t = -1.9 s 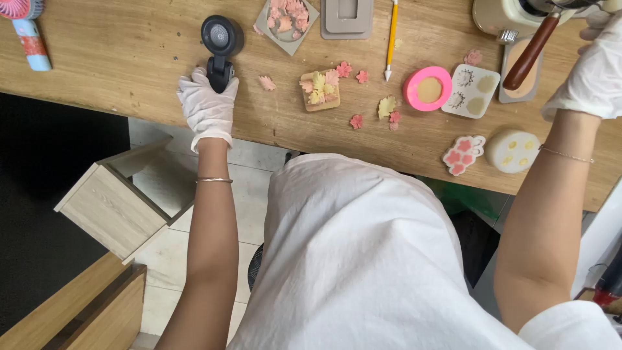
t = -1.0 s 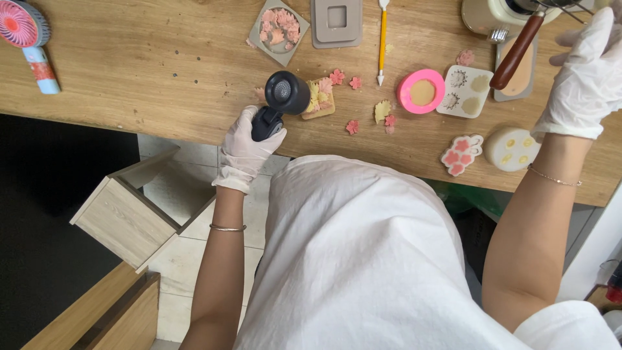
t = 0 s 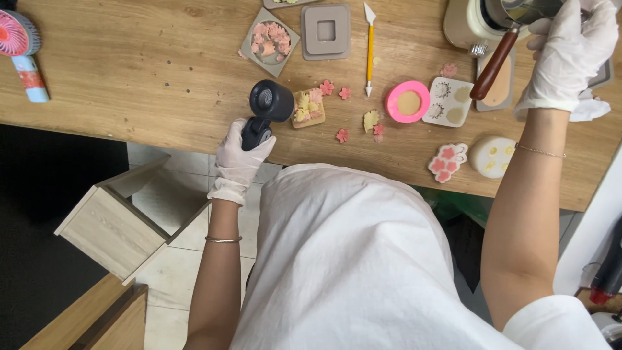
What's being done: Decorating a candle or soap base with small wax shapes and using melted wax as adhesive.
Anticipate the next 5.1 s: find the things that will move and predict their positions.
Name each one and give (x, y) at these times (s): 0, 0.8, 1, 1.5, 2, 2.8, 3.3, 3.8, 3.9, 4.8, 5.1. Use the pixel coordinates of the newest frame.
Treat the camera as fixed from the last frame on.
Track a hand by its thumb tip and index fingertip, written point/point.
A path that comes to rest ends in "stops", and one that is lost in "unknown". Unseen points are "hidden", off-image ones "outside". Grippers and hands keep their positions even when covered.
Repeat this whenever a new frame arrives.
black handheld fan: (263, 119) (264, 116) (264, 117) (248, 117) (251, 120) (211, 110) (278, 113) (197, 93) (206, 89) (209, 102) (209, 102)
small pale yellow wax piece: hidden hidden hidden hidden hidden (360, 82) (352, 107) (337, 115) (334, 118) (316, 142) (286, 123)
left hand: (273, 139)/(251, 123) (273, 137)/(254, 123) (273, 137)/(254, 124) (261, 135)/(245, 123) (262, 138)/(247, 129) (230, 128)/(213, 120) (284, 137)/(261, 116) (217, 110)/(194, 103) (222, 107)/(198, 99) (314, 148)/(314, 144) (284, 125)/(286, 124)
right hand: (571, 5)/(563, 13) (589, 18)/(569, 21) (586, 16)/(570, 20) (568, 26)/(570, 11) (387, 81)/(389, 74) (365, 77)/(366, 81) (358, 104)/(359, 107) (347, 109)/(344, 113) (343, 112)/(341, 117) (319, 139)/(324, 142) (352, 108)/(350, 114)

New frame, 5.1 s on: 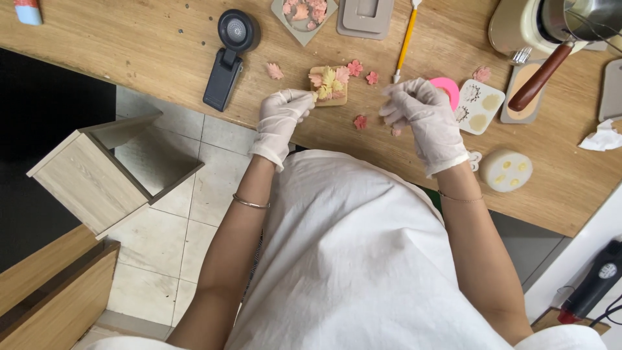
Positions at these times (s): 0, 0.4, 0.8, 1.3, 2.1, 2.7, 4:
small pale yellow wax piece: (315, 95) (333, 91) (343, 92) (345, 97) (347, 97) (487, 52) (487, 52)
left hand: (312, 97)/(313, 97) (321, 86)/(319, 89) (324, 90)/(322, 96) (322, 95)/(320, 100) (323, 94)/(320, 100) (439, 40)/(430, 30) (334, 103)/(327, 94)
right hand: (395, 91)/(390, 97) (408, 102)/(398, 106) (416, 104)/(407, 107) (423, 104)/(414, 109) (423, 107)/(414, 110) (420, 113)/(413, 116) (608, 106)/(615, 83)

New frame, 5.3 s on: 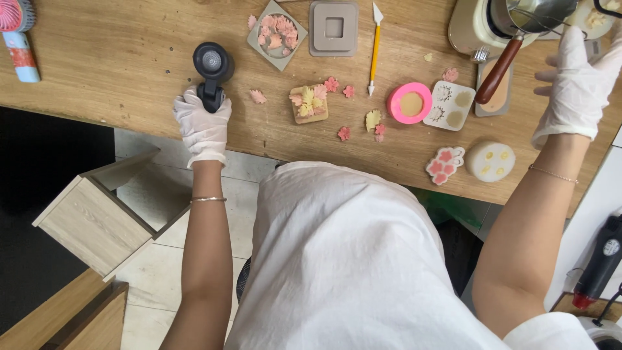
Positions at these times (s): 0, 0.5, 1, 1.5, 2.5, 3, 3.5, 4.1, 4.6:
black handheld fan: (212, 82) (277, 110) (269, 116) (266, 119) (257, 115) (260, 111) (252, 122) (262, 134) (255, 127)
small metal ladle: (544, 18) (540, 22) (537, 20) (557, 28) stops
left hand: (228, 101)/(196, 88) (284, 137)/(266, 119) (277, 139)/(254, 118) (276, 142)/(257, 124) (262, 140)/(246, 114) (268, 133)/(252, 113) (271, 144)/(255, 129) (279, 153)/(264, 139) (271, 148)/(252, 131)
right hand: (570, 44)/(609, 26) (556, 30)/(572, 13) (562, 28)/(561, 15) (537, 88)/(560, 66) (382, 154)/(394, 167) unknown

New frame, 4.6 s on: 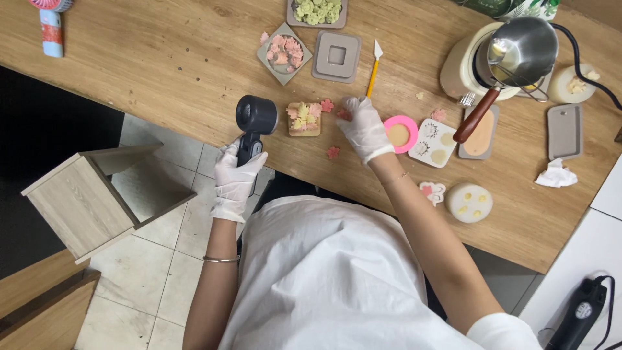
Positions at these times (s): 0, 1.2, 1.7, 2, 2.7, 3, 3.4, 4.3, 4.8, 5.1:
black handheld fan: (252, 134) (244, 120) (248, 122) (248, 116) (223, 73) stops
small pink wax flower: (343, 115) (308, 125) (305, 123) (307, 123) (311, 123) (311, 123) (311, 123) (311, 124) (307, 124) (306, 125)
left hand: (264, 155)/(248, 137) (253, 145)/(237, 121) (256, 145)/(239, 124) (255, 140)/(240, 121) (236, 97)/(207, 72) (239, 96)/(206, 66) (308, 138)/(301, 113) (311, 131)/(303, 122) (309, 130)/(300, 122) (308, 131)/(298, 124)
right hand: (341, 122)/(346, 100) (310, 133)/(314, 114) (308, 133)/(308, 111) (310, 135)/(312, 107) (351, 138)/(364, 117) (402, 134)/(418, 116) (570, 138)/(558, 133) (542, 143)/(557, 128) (546, 114)/(572, 100) (523, 92)/(554, 84)

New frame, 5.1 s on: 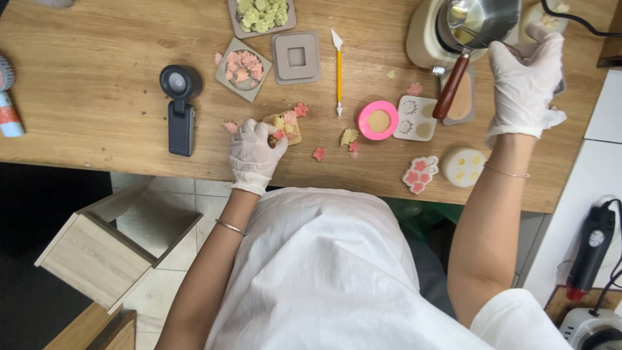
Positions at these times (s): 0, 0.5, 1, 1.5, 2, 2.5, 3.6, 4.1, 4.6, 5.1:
small metal ladle: (486, 41) (481, 26) (481, 20) (483, 30) (493, 30) (499, 32) (504, 33) (502, 36) (500, 36) (498, 43)
left hand: (284, 137)/(272, 134) (284, 139)/(270, 134) (284, 141)/(271, 134) (288, 138)/(275, 131) (279, 141)/(264, 135) (275, 141)/(259, 135) (280, 141)/(267, 134) (289, 139)/(274, 131) (289, 140)/(273, 131) (284, 142)/(272, 136)
right hand: (494, 42)/(527, 25) (510, 14)/(520, 9) (513, 9)/(506, 12) (526, 21)/(512, 29) (537, 34)/(521, 34) (539, 46)/(524, 38) (537, 53)/(527, 41) (535, 50)/(526, 41) (533, 51)/(523, 41) (550, 58)/(533, 52)

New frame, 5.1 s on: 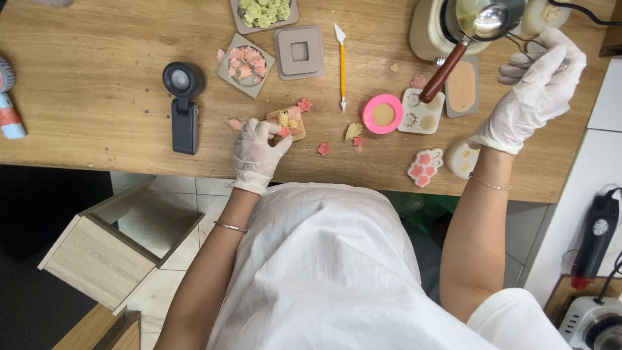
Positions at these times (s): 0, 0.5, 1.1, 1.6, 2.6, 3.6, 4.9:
small metal ladle: (507, 35) (405, 64) (297, 122) (295, 126) (345, 111) (490, 17) (386, 80)
small pink wax flower: (285, 132) (264, 129) (248, 146) (264, 138) (290, 126) (284, 128) (346, 82)
left hand: (290, 138)/(278, 133) (273, 137)/(257, 129) (258, 153)/(242, 146) (271, 146)/(256, 138) (296, 131)/(282, 125) (289, 134)/(276, 128) (330, 83)/(355, 91)
right hand: (562, 50)/(543, 44) (468, 76)/(451, 73) (317, 129)/(310, 120) (308, 143)/(297, 127) (369, 126)/(365, 110) (540, 13)/(527, 15) (450, 95)/(434, 85)

